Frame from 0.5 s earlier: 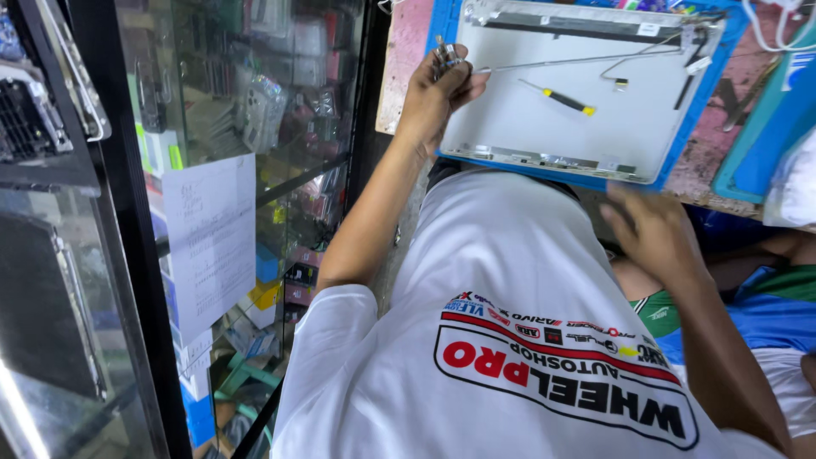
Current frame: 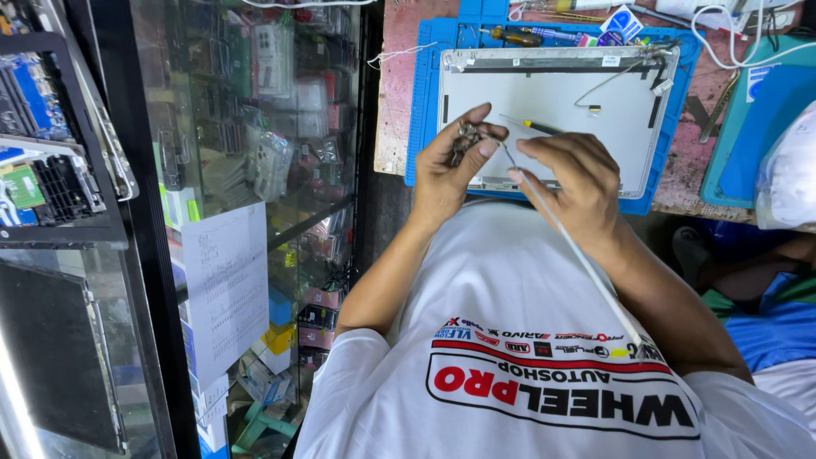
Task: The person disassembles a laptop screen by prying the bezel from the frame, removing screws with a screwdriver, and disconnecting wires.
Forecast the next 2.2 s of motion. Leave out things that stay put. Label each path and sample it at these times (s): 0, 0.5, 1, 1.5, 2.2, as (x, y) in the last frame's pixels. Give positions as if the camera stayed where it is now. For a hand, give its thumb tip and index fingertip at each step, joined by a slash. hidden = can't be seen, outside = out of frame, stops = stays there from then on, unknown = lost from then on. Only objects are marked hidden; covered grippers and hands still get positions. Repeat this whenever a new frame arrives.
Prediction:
metal laptop hinge with long thin bracket: (548, 212) (565, 219) (566, 225) (571, 227) (503, 165)
left hand: (491, 146)/(486, 110) (504, 153)/(505, 127) (503, 156)/(503, 134) (510, 158)/(511, 137) (466, 110)/(457, 84)
right hand: (514, 167)/(524, 145) (520, 171)/(529, 149) (524, 172)/(532, 153) (529, 177)/(535, 161) (501, 179)/(511, 133)

